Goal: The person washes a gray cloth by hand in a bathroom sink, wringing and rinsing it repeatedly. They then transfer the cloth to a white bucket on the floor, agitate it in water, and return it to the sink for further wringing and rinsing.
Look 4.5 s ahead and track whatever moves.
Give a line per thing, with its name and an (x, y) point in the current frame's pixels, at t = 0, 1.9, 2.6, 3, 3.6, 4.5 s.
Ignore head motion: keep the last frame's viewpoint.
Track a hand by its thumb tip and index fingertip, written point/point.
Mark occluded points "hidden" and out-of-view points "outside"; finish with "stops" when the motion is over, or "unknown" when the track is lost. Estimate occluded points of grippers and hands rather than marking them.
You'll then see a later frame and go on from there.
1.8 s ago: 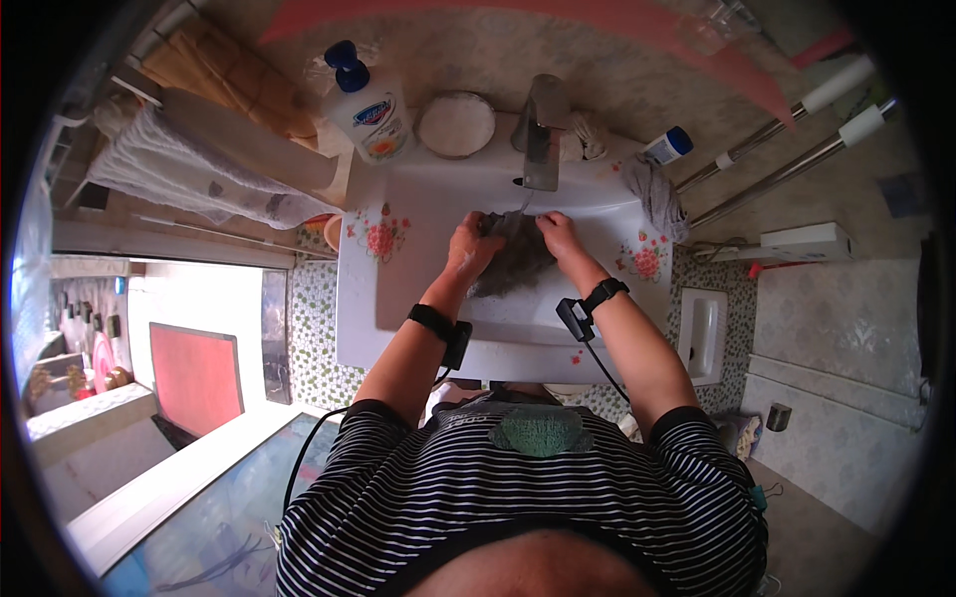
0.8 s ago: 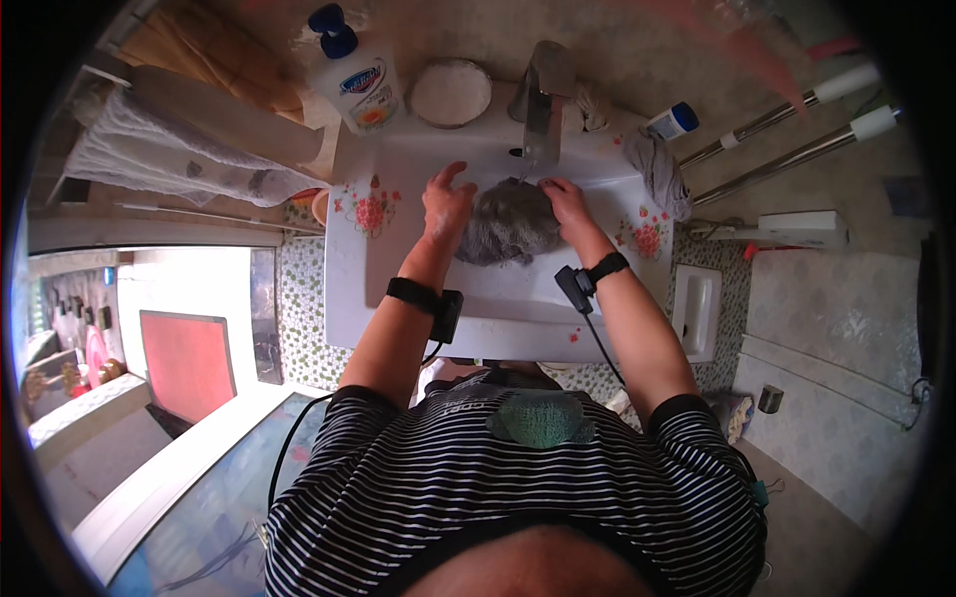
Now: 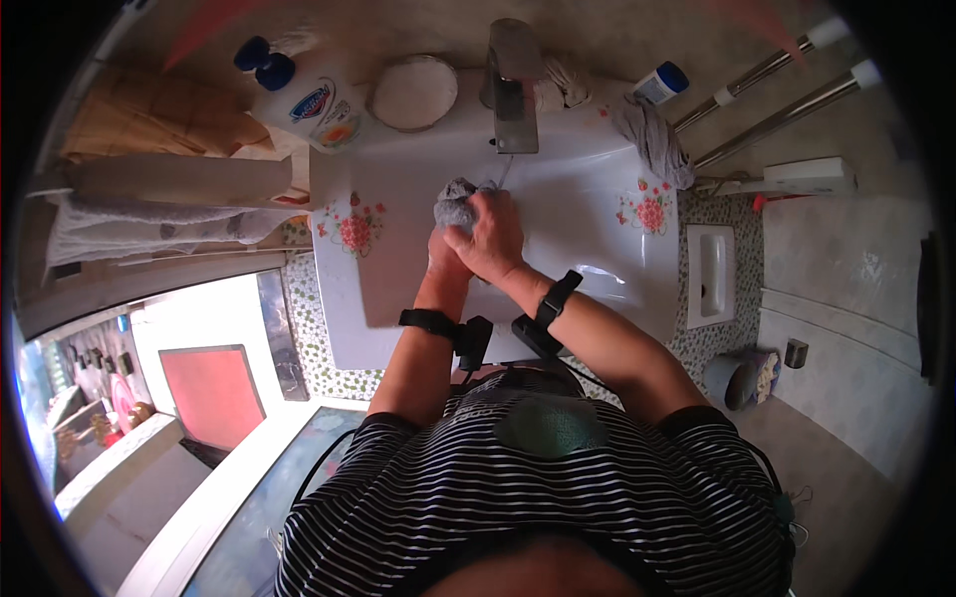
gray cloth: (459, 206) (485, 197) (584, 184) (595, 200) (643, 243) (759, 399)
left hand: (475, 220)/(478, 204) (421, 213)/(433, 197) (459, 211)/(458, 214) (503, 212)/(502, 203) (495, 227)/(506, 213) (623, 330)/(636, 308)
right hand: (453, 226)/(473, 203) (522, 208)/(542, 182) (644, 178)/(641, 153) (671, 207)/(664, 181) (705, 260)/(699, 236) (771, 428)/(793, 414)

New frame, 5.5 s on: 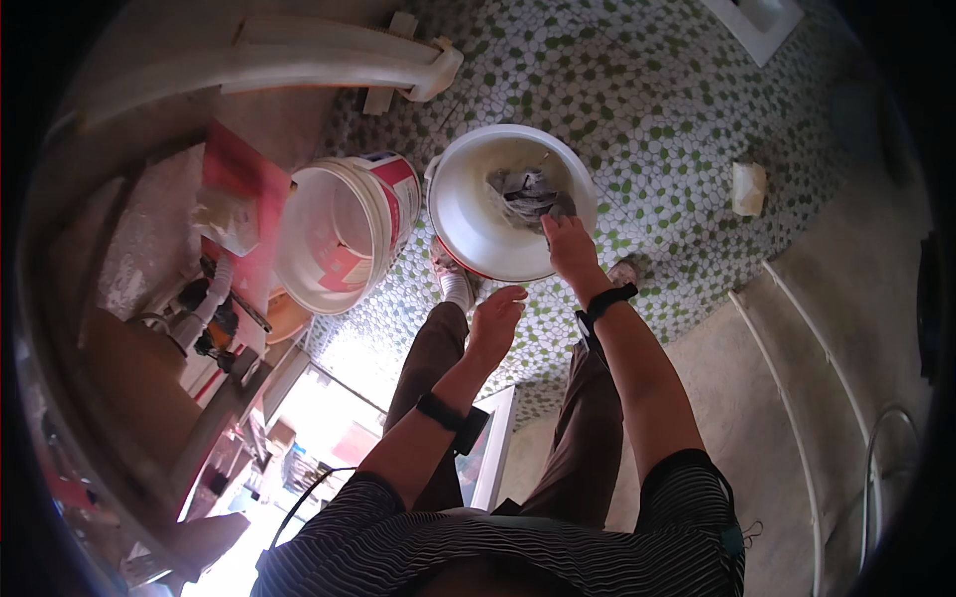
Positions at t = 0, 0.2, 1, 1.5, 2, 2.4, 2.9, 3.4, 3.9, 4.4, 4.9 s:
gray cloth: (527, 196) (532, 200) (568, 230) (577, 265) (589, 239) (571, 221) (565, 266) (581, 247) (570, 216) (567, 241) (578, 224)
white round wash basin: (512, 201) (517, 204) (588, 237) stops
left hand: (519, 306)/(523, 290) (539, 289)/(542, 275) (550, 236)/(550, 238) (564, 234)/(588, 234) (571, 237)/(567, 227) (542, 228)/(533, 232) (552, 229)/(573, 231) (575, 242)/(581, 239) (550, 235)/(546, 242) (581, 243)/(592, 237) (544, 226)/(549, 217)
right hand: (559, 237)/(550, 220) (563, 246)/(561, 241) (581, 236)/(591, 229) (567, 290)/(575, 273) (613, 241)/(623, 240) (595, 235)/(601, 215) (573, 303)/(578, 294) (584, 245)/(590, 229) (573, 240)/(579, 227) (552, 258)/(565, 263) (612, 227)/(630, 227)

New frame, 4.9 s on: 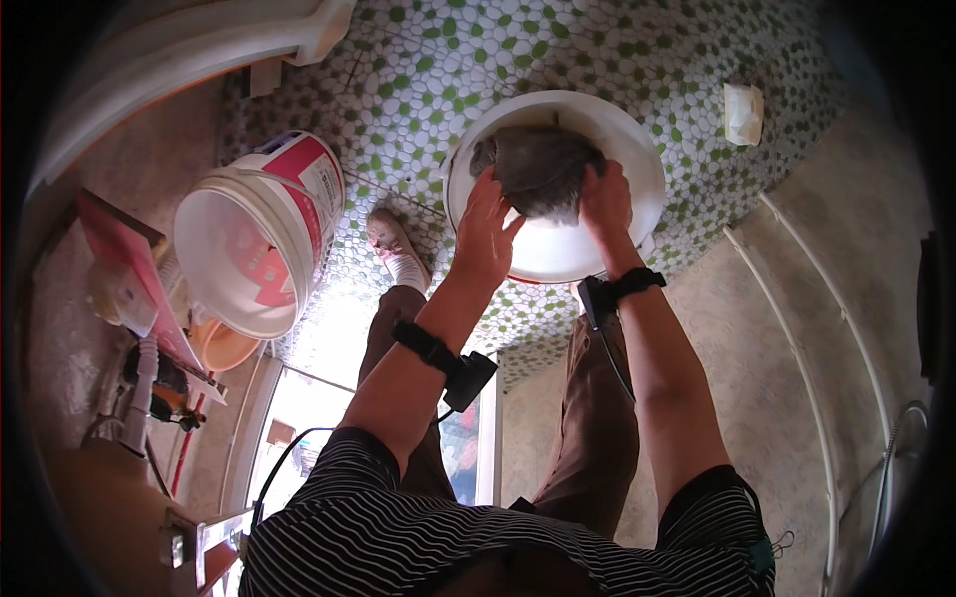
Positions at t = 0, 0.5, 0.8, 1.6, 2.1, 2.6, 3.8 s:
gray cloth: (538, 170) (510, 164) (538, 218) (517, 164) (526, 207) (539, 206) (534, 209)
left hand: (493, 185)/(498, 169) (486, 191)/(489, 188) (506, 184)/(547, 183) (524, 230)/(522, 204) (480, 189)/(514, 184) (530, 193)/(543, 186) (518, 204)/(548, 198)
right hand: (583, 167)/(605, 163) (533, 173)/(523, 162) (536, 314)/(527, 281) (553, 177)/(566, 147) (539, 255)/(551, 255) (549, 190)/(558, 188) (511, 266)/(522, 234)

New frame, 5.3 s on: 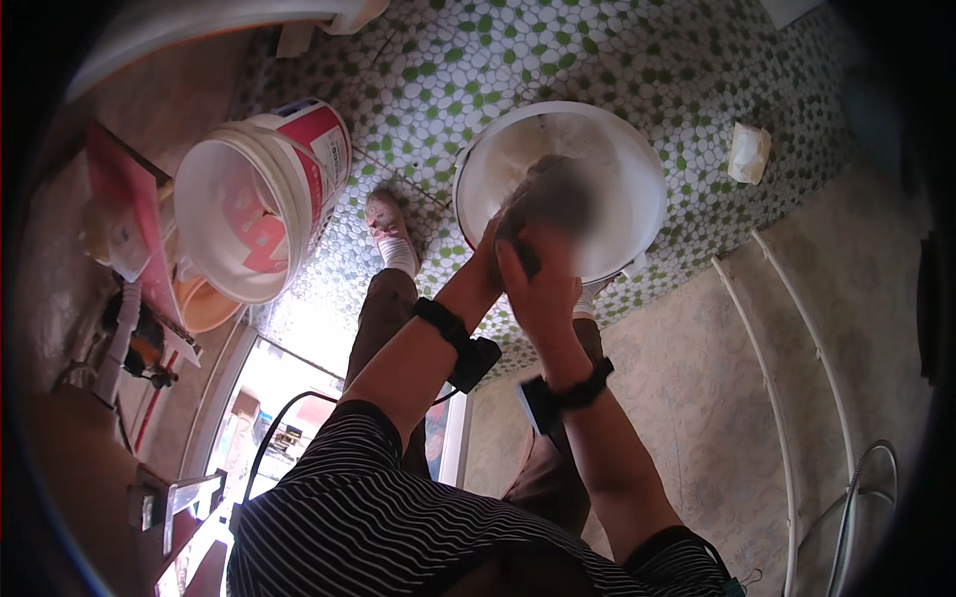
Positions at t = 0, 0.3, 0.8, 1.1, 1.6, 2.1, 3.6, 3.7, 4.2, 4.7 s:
gray cloth: (544, 204) (550, 221) (541, 165) (547, 190) (541, 201) (564, 183) (560, 199) (547, 181) (546, 203) (538, 212)
left hand: (527, 193)/(549, 187) (546, 198)/(552, 191) (515, 199)/(518, 187) (509, 194)/(519, 192) (524, 195)/(551, 197) (509, 185)/(517, 173) (504, 186)/(510, 182) (495, 191)/(490, 188) (506, 198)/(515, 207) (555, 218)/(576, 202)
right hand: (517, 251)/(527, 233) (582, 189)/(585, 192) (578, 187)/(582, 171) (561, 242)/(573, 232) (513, 223)/(536, 203) (588, 204)/(597, 188) (598, 184)/(597, 179) (574, 187)/(594, 172) (563, 240)/(565, 215) (532, 231)/(545, 228)

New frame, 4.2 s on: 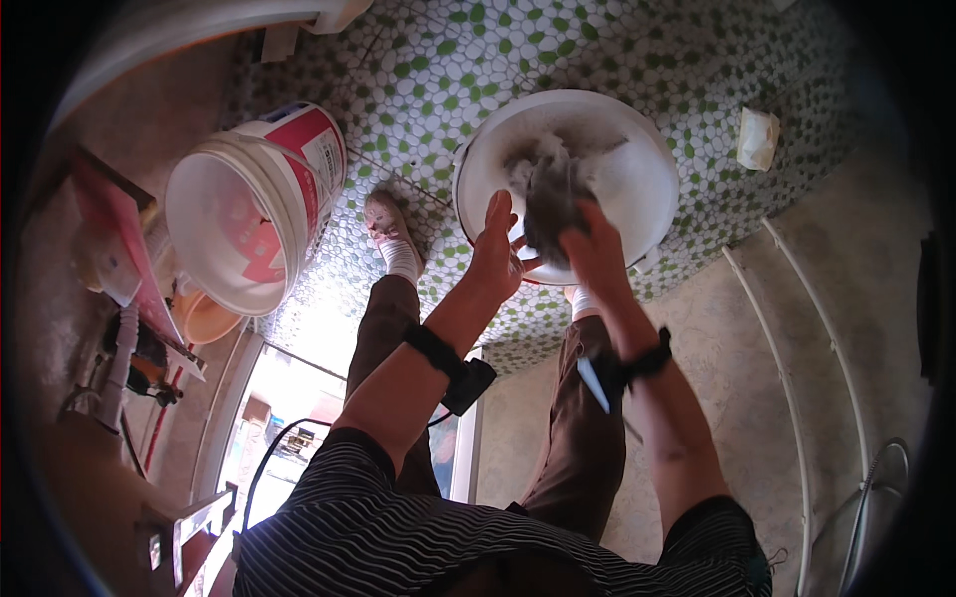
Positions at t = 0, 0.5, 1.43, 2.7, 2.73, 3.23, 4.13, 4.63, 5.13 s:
gray cloth: (551, 197) (543, 208) (538, 157) (563, 204) (558, 209) (591, 307) (561, 289) (552, 350) (588, 244)
left hand: (508, 194)/(519, 202) (562, 215)/(583, 196) (515, 198)/(501, 193) (514, 221)/(505, 214) (507, 222)/(498, 214) (549, 273)/(562, 254) (518, 351)/(525, 312) (532, 394)/(564, 366) (527, 267)/(531, 267)
right hand: (571, 236)/(572, 209) (537, 229)/(551, 224) (577, 186)/(575, 174) (627, 277)/(630, 257) (625, 288)/(628, 268) (588, 451)/(580, 448) (620, 373)/(624, 345) (605, 283)/(565, 259) (603, 270)/(592, 260)

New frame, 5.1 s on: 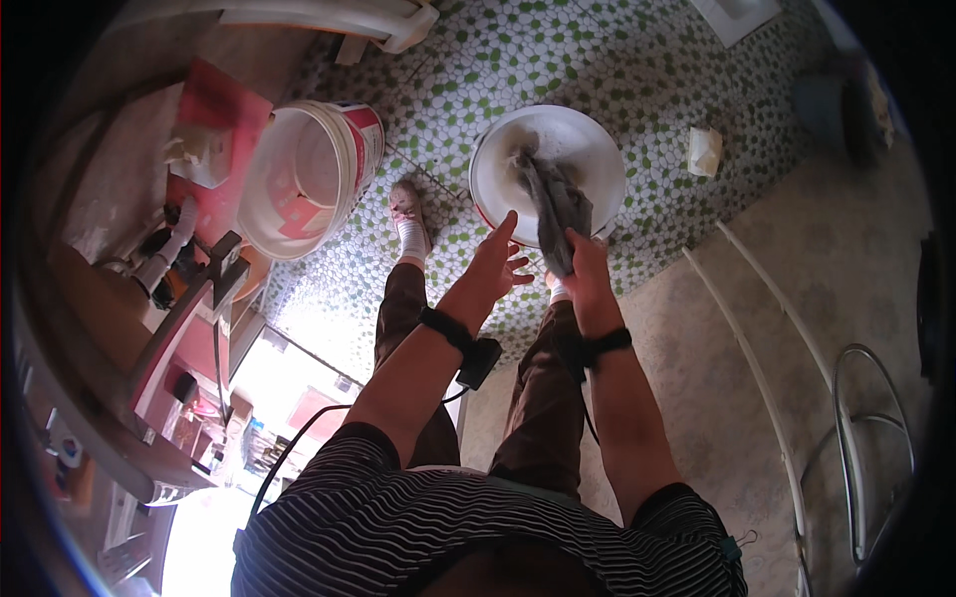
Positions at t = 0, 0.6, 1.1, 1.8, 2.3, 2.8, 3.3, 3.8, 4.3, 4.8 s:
gray cloth: (556, 212) (555, 286) (559, 207) (551, 215) (565, 246) (553, 214) (554, 222) (539, 234) (530, 198) (525, 197)
left hand: (512, 213)/(514, 228) (547, 197)/(564, 203) (535, 196)/(536, 190) (537, 238)/(526, 226) (522, 211)/(563, 206) (558, 224)/(556, 211) (512, 195)/(540, 198) (529, 209)/(551, 217) (545, 225)/(543, 202) (534, 225)/(518, 210)
right hand: (567, 228)/(559, 226) (575, 389)/(580, 376) (617, 250)/(625, 227) (556, 249)/(564, 222) (598, 280)/(578, 279) (543, 264)/(541, 272) (595, 244)/(549, 253) (585, 275)/(534, 291) (510, 271)/(512, 248) (498, 269)/(524, 240)

